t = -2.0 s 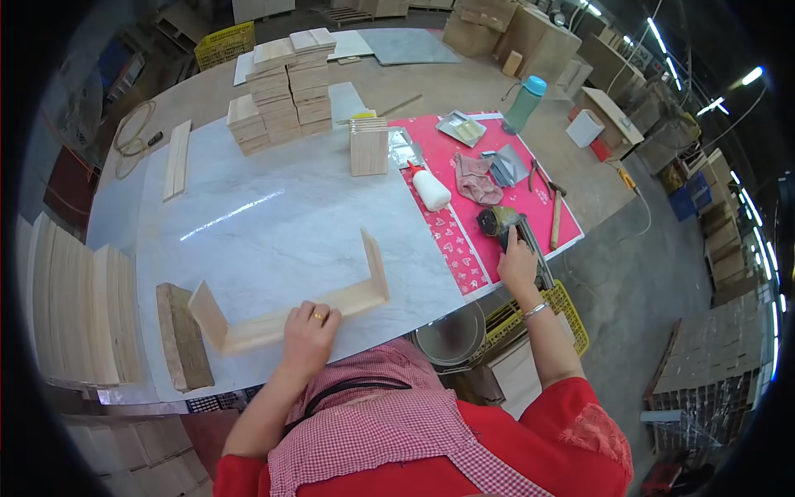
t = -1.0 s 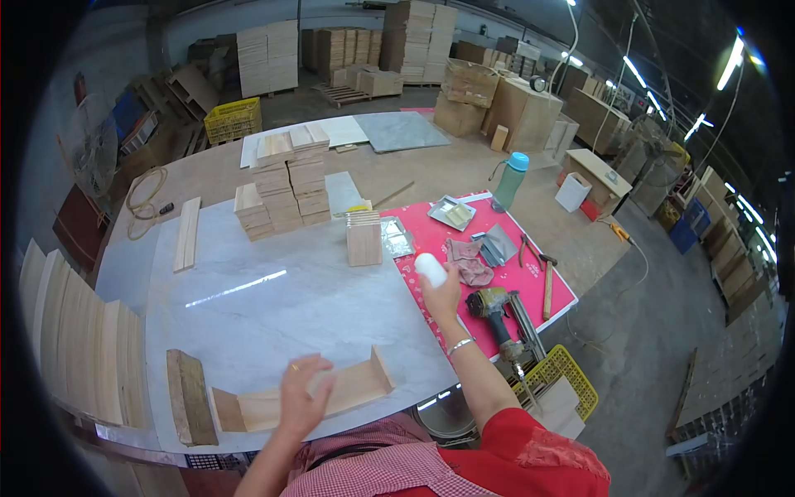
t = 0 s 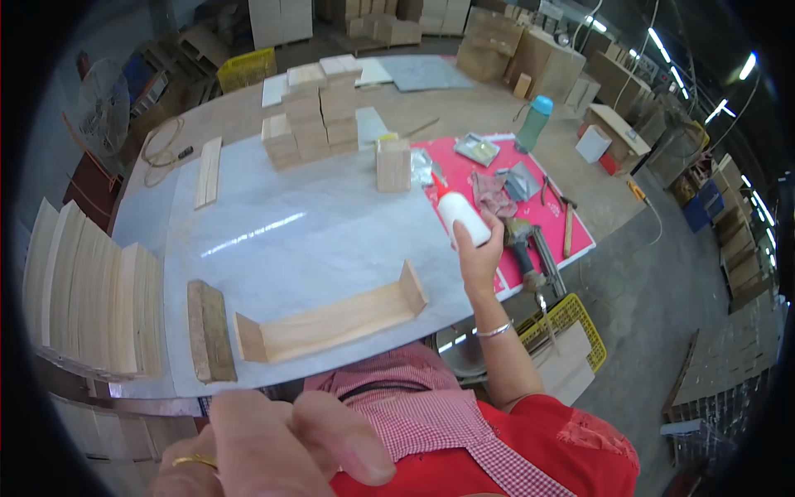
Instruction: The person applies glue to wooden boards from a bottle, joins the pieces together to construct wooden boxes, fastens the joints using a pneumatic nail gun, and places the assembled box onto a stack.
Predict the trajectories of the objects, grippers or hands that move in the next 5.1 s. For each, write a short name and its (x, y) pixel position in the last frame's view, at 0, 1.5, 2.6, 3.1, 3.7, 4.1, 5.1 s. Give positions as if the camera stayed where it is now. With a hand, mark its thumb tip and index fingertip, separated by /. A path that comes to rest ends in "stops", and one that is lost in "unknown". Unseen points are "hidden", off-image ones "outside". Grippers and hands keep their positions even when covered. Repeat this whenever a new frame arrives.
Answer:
white glue bottle with red nozzle: (462, 217) (281, 336) (400, 216) (457, 277) (437, 251) (442, 252) (441, 200)
right hand: (457, 223)/(482, 212) (291, 346)/(277, 302) (423, 225)/(421, 194) (470, 273)/(482, 237) (444, 247)/(459, 215) (451, 246)/(465, 219) (472, 212)/(479, 201)

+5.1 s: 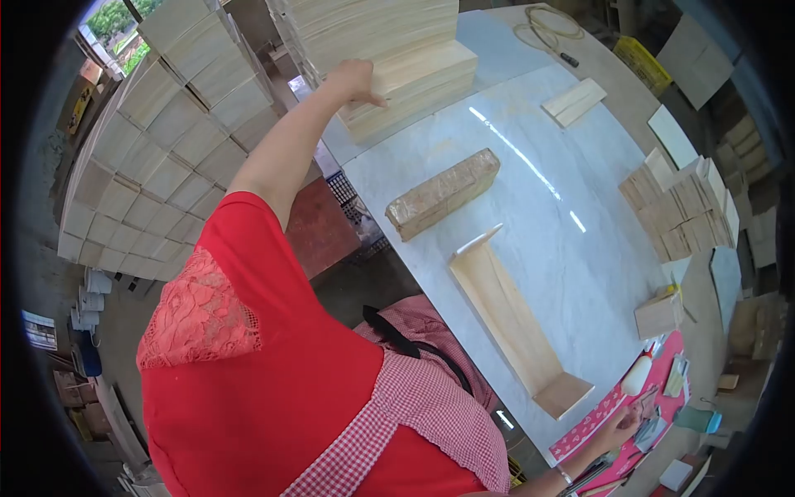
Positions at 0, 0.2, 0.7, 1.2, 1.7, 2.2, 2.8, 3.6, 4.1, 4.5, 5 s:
U-shaped wooden box frame: (512, 323) (512, 323) (512, 323) (512, 323) (512, 323) (512, 323) (550, 369) (549, 383) (551, 385) (509, 327) (509, 327)
long thin wooden board: (412, 68) (413, 65) (424, 65) (589, 293) (604, 315) (568, 311) (537, 330) (537, 321) (537, 322) (545, 332) (544, 333)
left hand: (381, 100)/(365, 73) (380, 99)/(365, 82) (388, 58)/(384, 58) (572, 230)/(566, 228) (601, 415)/(664, 388) (570, 383)/(621, 351) (539, 391)/(589, 365) stops
right hand: (627, 410)/(636, 411) (613, 420)/(621, 421) (622, 416)/(633, 413) (652, 370)/(660, 354) (631, 391)/(637, 376) (553, 415)/(592, 398) (530, 387)/(575, 363) (530, 386)/(575, 364) (528, 387)/(575, 363) (521, 407)/(581, 384) (508, 425)/(562, 404)

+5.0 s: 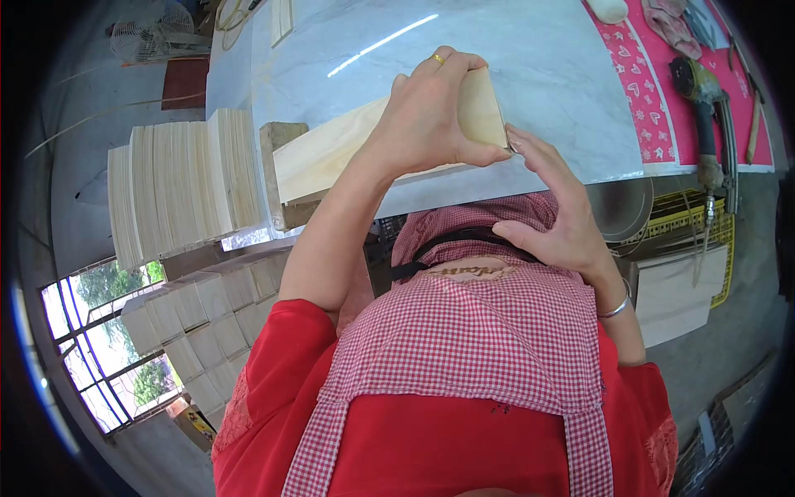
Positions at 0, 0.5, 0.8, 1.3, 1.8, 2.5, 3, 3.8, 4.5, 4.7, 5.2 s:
U-shaped wooden box frame: (313, 199) (313, 199) (313, 199) (313, 199) (502, 126) (501, 125) (502, 115) (418, 175) (332, 200) (335, 198) (342, 196)
pneumatic nail gun: (703, 103) (703, 103) (703, 103) (703, 103) (703, 103) (703, 103) (703, 103) (703, 103) (701, 91) (707, 77) (619, 126)
long thin wooden board: (378, 138) (380, 137) (379, 137) (386, 133) (390, 123) (387, 129) (385, 135) (379, 137) (377, 129) stops
right hand: (500, 226)/(513, 134) (489, 223)/(508, 137) (494, 199)/(518, 112) (521, 168)/(517, 111) (488, 74)/(479, 98) (489, 86)/(472, 84) (505, 147)/(487, 75) (657, 126)/(659, 119) (695, 112)/(716, 109) (707, 120)/(718, 116) (616, 189)/(621, 116)

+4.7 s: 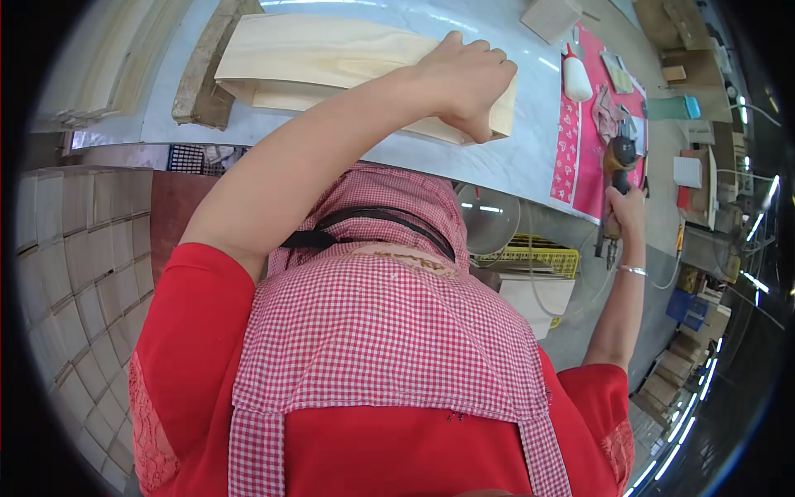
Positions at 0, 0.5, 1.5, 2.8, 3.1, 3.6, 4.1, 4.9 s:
U-shaped wooden box frame: (306, 97) (305, 101) (321, 99) (365, 109) (455, 120) (424, 121) (404, 101) (394, 110)
pneumatic nail gun: (620, 165) (597, 165) (604, 111) (635, 155) (640, 157) (638, 102) (649, 155) (625, 176)
long thin wooden board: (371, 58) (364, 56) (372, 56) (372, 65) (460, 72) (455, 75) (443, 59) (431, 68)
right hand: (606, 189)/(614, 190) (588, 199)/(603, 160) (596, 144)/(605, 119) (629, 179)/(639, 156) (634, 189)/(642, 170) (631, 127)/(637, 122) (636, 160)/(645, 174) (612, 192)/(624, 204)

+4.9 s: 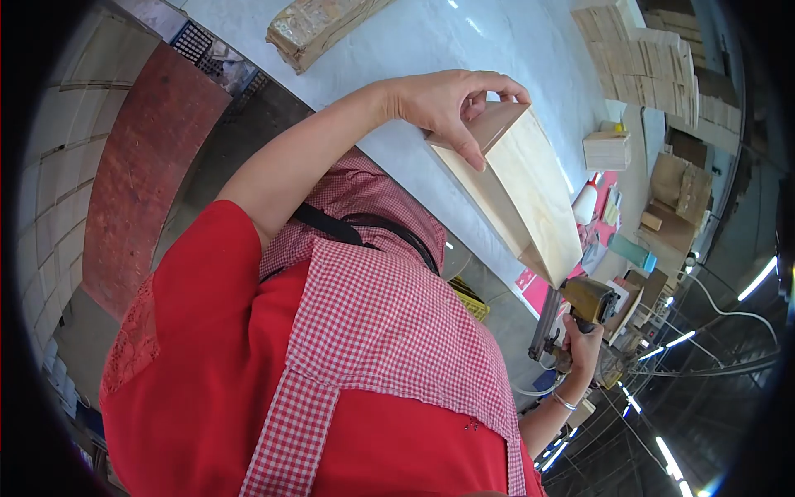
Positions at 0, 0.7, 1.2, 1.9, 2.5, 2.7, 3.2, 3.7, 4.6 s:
U-shaped wooden box frame: (491, 199) (488, 199) (492, 203) (496, 207) (498, 215) (498, 213) (499, 207) (482, 188) (511, 214)
pneumatic nail gun: (581, 308) (634, 177) (626, 159) (621, 166) (595, 209) (594, 207) (618, 236) (571, 283) (560, 283)
long thin wooden board: (540, 193) (535, 194) (535, 193) (540, 203) (540, 220) (540, 218) (541, 194) (535, 139) (559, 173)
left hand: (472, 172)/(525, 104) (468, 174)/(527, 108) (471, 177)/(525, 108) (480, 159)/(507, 107) (472, 139)/(497, 101) (471, 139)/(496, 101) (477, 134)/(494, 97) (464, 82)/(435, 76) (475, 206)/(502, 192)
right hand: (567, 313)/(569, 324) (615, 214)/(626, 196) (605, 191)/(614, 187) (595, 198)/(609, 181) (566, 246)/(590, 214) (564, 243)/(588, 213) (603, 255)/(617, 241) (554, 301)/(577, 295) (577, 195)/(589, 205)

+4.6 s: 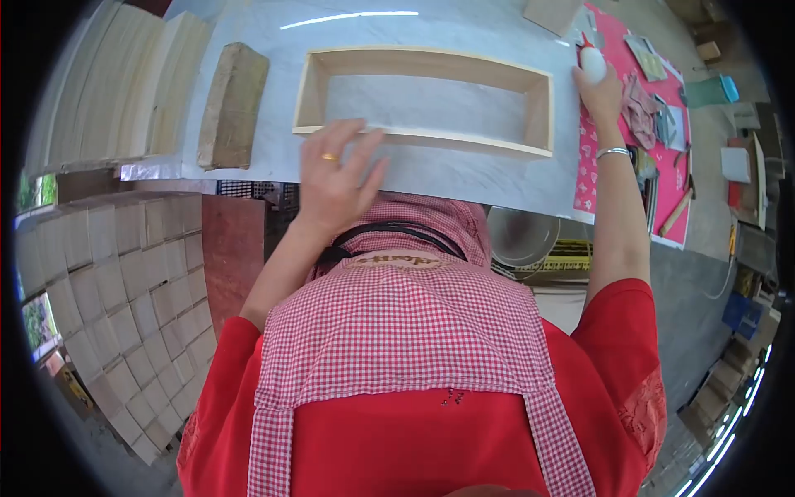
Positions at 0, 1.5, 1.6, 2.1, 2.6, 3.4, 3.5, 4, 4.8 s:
U-shaped wooden box frame: (425, 140) (442, 87) (457, 108) (451, 70) stops
white glue bottle with red nozzle: (593, 63) (688, 177) (669, 162) (387, 128) (368, 120) (376, 49) (382, 48) (473, 67) (611, 141)
long thin wooden board: (429, 66) (441, 50) (450, 79) (440, 145) stops
left hand: (381, 160)/(377, 132) (427, 27)/(390, 24) (429, 76)/(390, 60) (418, 177)/(436, 153) (419, 178)/(437, 157) (419, 168)/(437, 139) (419, 167)/(437, 141) (419, 165)/(436, 140) (426, 167)/(437, 139)
right hand: (575, 69)/(604, 69) (707, 200)/(688, 175) (690, 188)/(673, 162) (390, 141)/(421, 84) (375, 136)/(392, 81) (375, 60)/(398, 14) (381, 59)/(406, 14) (471, 75)/(507, 39) (609, 142)/(642, 134)

